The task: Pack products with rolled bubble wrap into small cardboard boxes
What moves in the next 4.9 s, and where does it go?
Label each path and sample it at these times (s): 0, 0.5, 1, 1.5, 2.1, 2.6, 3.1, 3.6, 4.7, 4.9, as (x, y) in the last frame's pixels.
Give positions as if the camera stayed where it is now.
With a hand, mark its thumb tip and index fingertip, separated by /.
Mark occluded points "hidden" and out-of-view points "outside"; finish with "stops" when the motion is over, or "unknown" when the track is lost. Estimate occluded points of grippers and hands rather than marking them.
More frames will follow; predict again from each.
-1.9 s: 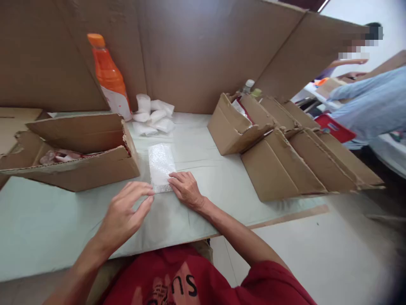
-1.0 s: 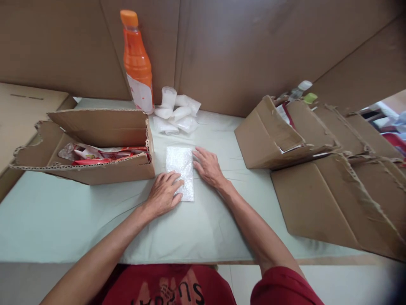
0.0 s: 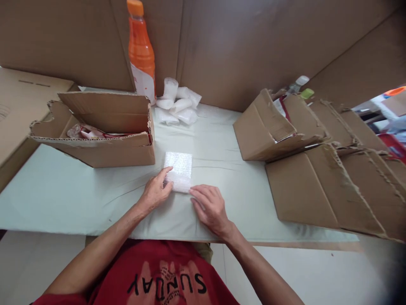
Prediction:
small cardboard box with red packets: (101, 133) (101, 133) (101, 133) (101, 133) (101, 133) (102, 129) (98, 128) (116, 135) (133, 146) (135, 145)
bubble wrap sheet: (178, 172) (174, 183) (174, 187) (169, 193) (179, 148) (114, 118) (116, 126) (122, 127) (132, 137) (132, 136)
left hand: (170, 181)/(172, 168) (167, 202)/(176, 190) (165, 193)/(165, 180) (170, 197)/(163, 174) (104, 175)/(77, 145) (81, 150)/(80, 134) (77, 152)/(62, 130) (85, 166)/(60, 148) (110, 184)/(86, 151) (107, 179)/(98, 146)
right hand: (193, 195)/(186, 188) (185, 198)/(177, 193) (184, 199)/(177, 192) (181, 204)/(181, 184) (188, 159)/(187, 152) (131, 115)/(135, 120) (127, 127)/(130, 127) (160, 155)/(158, 138) (168, 166)/(171, 149) (159, 165)/(163, 152)

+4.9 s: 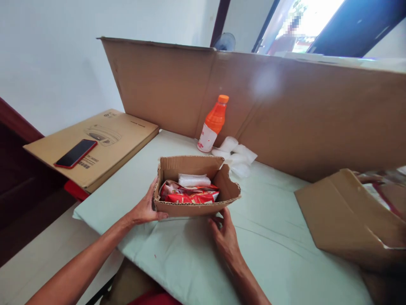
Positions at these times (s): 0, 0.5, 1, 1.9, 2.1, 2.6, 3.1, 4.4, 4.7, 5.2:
small cardboard box with red packets: (193, 188) (155, 163) (126, 124) (147, 119) stops
small cardboard box with white packet: (349, 216) (349, 216) (349, 216) (349, 216) (349, 216) (349, 216) (370, 239) (226, 190) (226, 192) (229, 190)
bubble wrap sheet: (193, 180) (157, 157) hidden hidden hidden hidden hidden hidden hidden hidden
left hand: (169, 215)/(166, 179) (144, 190)/(123, 168) (131, 142)/(107, 127) (155, 178)/(155, 169) (158, 181)/(157, 174) (217, 261)/(223, 240) (226, 288)/(234, 271) (199, 201)/(194, 189) (197, 202)/(193, 193) (196, 203)/(194, 194)
right hand: (211, 217)/(215, 203) (177, 177)/(182, 161) (162, 183)/(158, 171) (161, 179)/(157, 172) (163, 190)/(161, 182) (334, 220)/(341, 204) (368, 249)/(354, 242) (264, 218)/(249, 213) (262, 170)/(255, 165) (272, 161)/(267, 159)

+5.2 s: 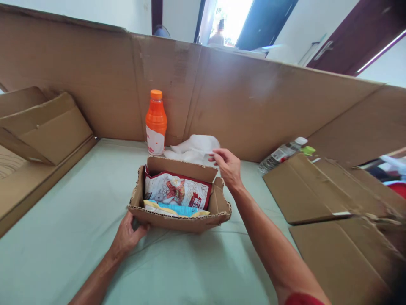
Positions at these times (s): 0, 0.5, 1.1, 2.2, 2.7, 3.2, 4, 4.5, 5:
bubble wrap sheet: (203, 146) (236, 206) (235, 205) (230, 295) (223, 290) (221, 275) (212, 286) (209, 282) (199, 279)
left hand: (146, 223)/(145, 210) (147, 225)/(140, 214) (146, 213)/(132, 197) outside outside outside/(205, 277) outside outside/(201, 291) (185, 292)/(187, 263)
right hand: (213, 153)/(209, 151) (229, 240)/(225, 226) (224, 217)/(217, 206) outside (240, 296)/(228, 275) outside outside outside/(207, 295) outside/(204, 290)

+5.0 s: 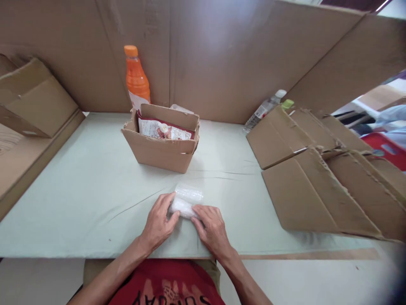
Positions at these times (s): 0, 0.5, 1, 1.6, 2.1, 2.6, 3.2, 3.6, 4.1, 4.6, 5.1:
small cardboard box with white packet: (164, 140) (164, 140) (164, 140) (164, 140) (164, 140) (169, 138) (151, 154) (160, 150) (33, 139) outside outside
bubble wrap sheet: (185, 202) (184, 217) (192, 190) (163, 135) (166, 139) (166, 137) (150, 156) (155, 155) (22, 136) hidden hidden
left hand: (175, 211)/(177, 195) (181, 220)/(176, 191) (173, 196)/(171, 176) (169, 189)/(174, 183) (151, 179)/(151, 167) (150, 152)/(146, 142) (123, 184)/(118, 173) (134, 183)/(123, 165) (17, 177)/outside outside (15, 179)/outside
right hand: (194, 217)/(190, 210) (194, 218)/(194, 198) (199, 194)/(198, 189) (170, 133)/(171, 136) (202, 109)/(200, 111) (188, 159)/(191, 147) (174, 167)/(175, 155) (177, 173)/(183, 159) (77, 149)/(74, 129) (35, 149)/(37, 125) (90, 167)/(84, 159)

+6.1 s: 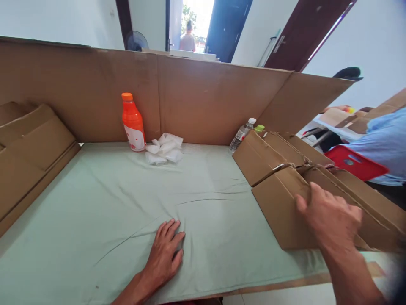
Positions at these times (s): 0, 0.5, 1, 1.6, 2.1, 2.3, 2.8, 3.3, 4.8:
small cardboard box with red snack bags: (295, 208) (241, 213) (164, 194) (163, 187) (159, 178) (161, 181) (165, 187) (160, 179) (151, 178)
bubble wrap sheet: hidden hidden hidden hidden hidden hidden (168, 138) (190, 135) (199, 187)
left hand: (175, 249)/(186, 235) (161, 239)/(163, 219) (136, 227)/(127, 207) (137, 209)/(135, 202) (136, 202)/(132, 195) (137, 200)/(133, 195) (136, 203)/(131, 209) (134, 202)/(133, 195) (137, 200)/(128, 192)
right hand: (296, 188)/(302, 181) (240, 205)/(236, 197) (212, 187)/(209, 182) (192, 201)/(188, 192) (189, 160)/(185, 160) (176, 145)/(173, 143) (163, 140)/(162, 140) (196, 144)/(193, 140) (181, 199)/(180, 190)

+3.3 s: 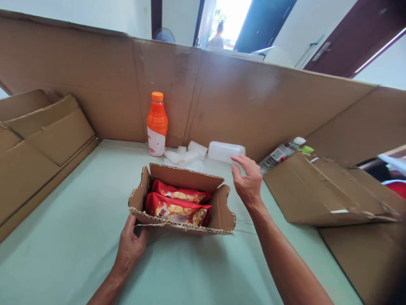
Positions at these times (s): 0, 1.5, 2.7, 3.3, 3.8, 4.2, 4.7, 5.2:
small cardboard box with red snack bags: (181, 201) (173, 201) (174, 195) stops
bubble wrap sheet: (226, 152) (230, 221) (223, 205) (223, 233) (220, 239) (208, 276) (210, 272) (218, 266)
left hand: (148, 224)/(146, 213) (151, 223)/(141, 208) (145, 220)/(138, 202) (143, 222)/(137, 204) (138, 232)/(126, 211) outside/(197, 275) (179, 303)/(197, 302) (191, 282)/(200, 285)
right hand: (231, 165)/(226, 158) (205, 233)/(203, 218) (224, 211)/(224, 210) (211, 266)/(211, 239) (222, 268)/(211, 257) outside/(202, 303) (229, 254)/(224, 239) (221, 304)/(214, 275)

